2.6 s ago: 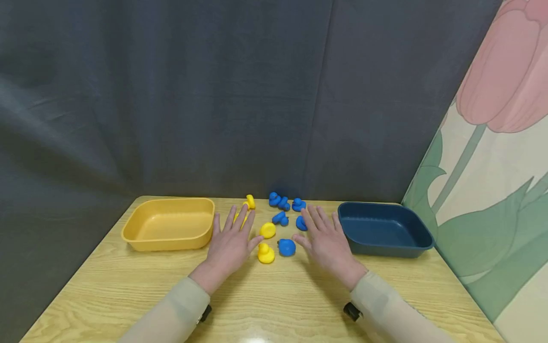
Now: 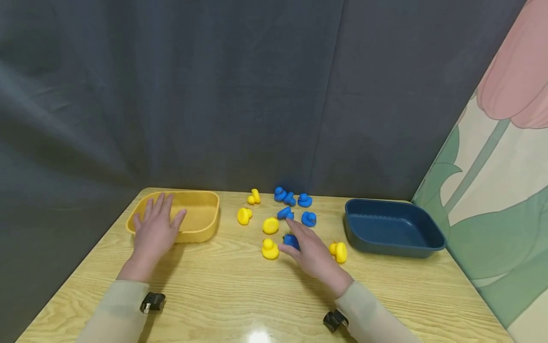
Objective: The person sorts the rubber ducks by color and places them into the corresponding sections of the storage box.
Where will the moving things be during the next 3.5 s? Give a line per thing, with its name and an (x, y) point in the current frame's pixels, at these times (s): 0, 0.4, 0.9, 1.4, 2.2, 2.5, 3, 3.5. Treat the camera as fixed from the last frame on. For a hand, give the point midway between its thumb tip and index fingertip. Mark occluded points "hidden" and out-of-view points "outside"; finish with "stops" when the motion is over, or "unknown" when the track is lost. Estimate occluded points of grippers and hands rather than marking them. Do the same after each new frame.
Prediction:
yellow plastic tray: (176, 215) (176, 215) (176, 215) (176, 216) (187, 214) stops
blue rubber duck: (290, 242) (290, 242) (290, 242) (293, 243) (292, 245) (292, 246) (288, 229) (262, 215)
left hand: (185, 203) (169, 203) (154, 206) (148, 211) (160, 209) stops
right hand: (289, 232) (293, 236) (294, 239) (297, 240) (297, 242) (297, 243) (292, 227) (269, 214)

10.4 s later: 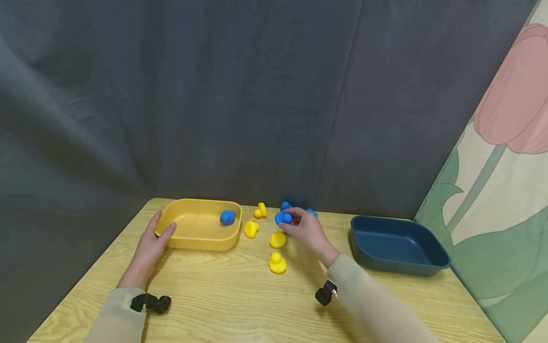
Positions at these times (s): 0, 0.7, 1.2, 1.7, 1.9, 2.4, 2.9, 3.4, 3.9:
blue rubber duck: (283, 218) (254, 218) (238, 222) (230, 224) (230, 223) (227, 234) stops
right hand: (289, 218) (258, 219) (243, 223) (235, 223) (234, 223) (241, 221) (257, 214) (280, 212) (292, 216)

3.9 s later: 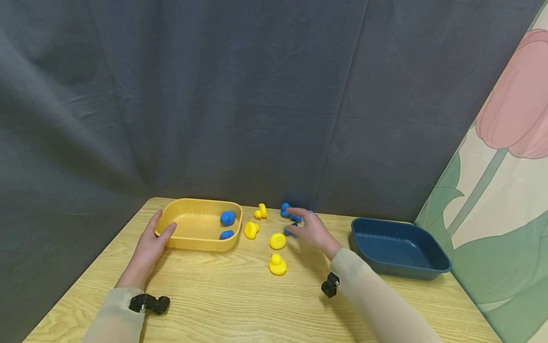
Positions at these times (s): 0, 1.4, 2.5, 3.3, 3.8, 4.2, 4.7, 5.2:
blue rubber duck: (291, 230) (292, 231) (290, 226) (276, 215) (260, 213) (246, 215) (236, 219) (234, 220)
right hand: (293, 217) (296, 231) (295, 227) (279, 215) (263, 214) (250, 215) (240, 218) (239, 218)

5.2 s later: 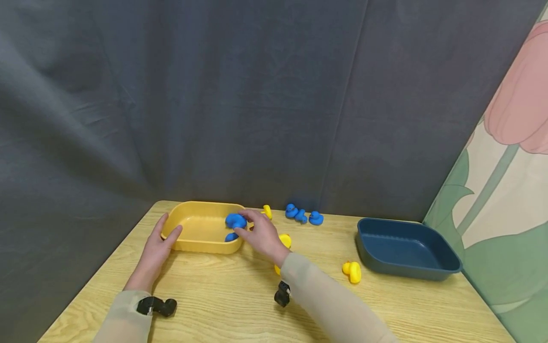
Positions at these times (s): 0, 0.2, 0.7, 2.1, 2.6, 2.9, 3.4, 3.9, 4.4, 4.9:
right hand: (244, 220) (243, 220) (250, 216) (313, 208) (318, 212) (318, 213) (318, 218) (318, 220) (318, 226) (315, 223)

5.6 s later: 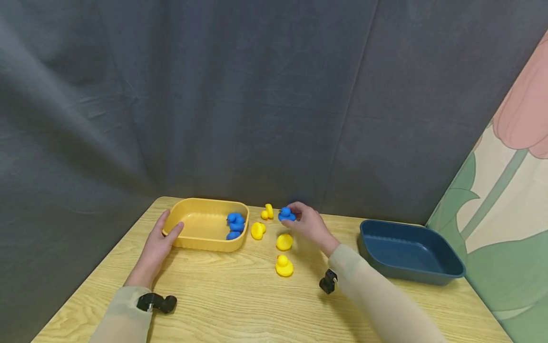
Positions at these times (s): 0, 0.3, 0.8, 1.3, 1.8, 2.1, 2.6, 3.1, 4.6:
blue rubber duck: (287, 214) (274, 215) (258, 218) (241, 222) (231, 224) (231, 225) (199, 234) stops
right hand: (290, 216) (278, 216) (262, 218) (245, 221) (234, 225) (234, 224) (242, 219) (268, 207) (308, 211)

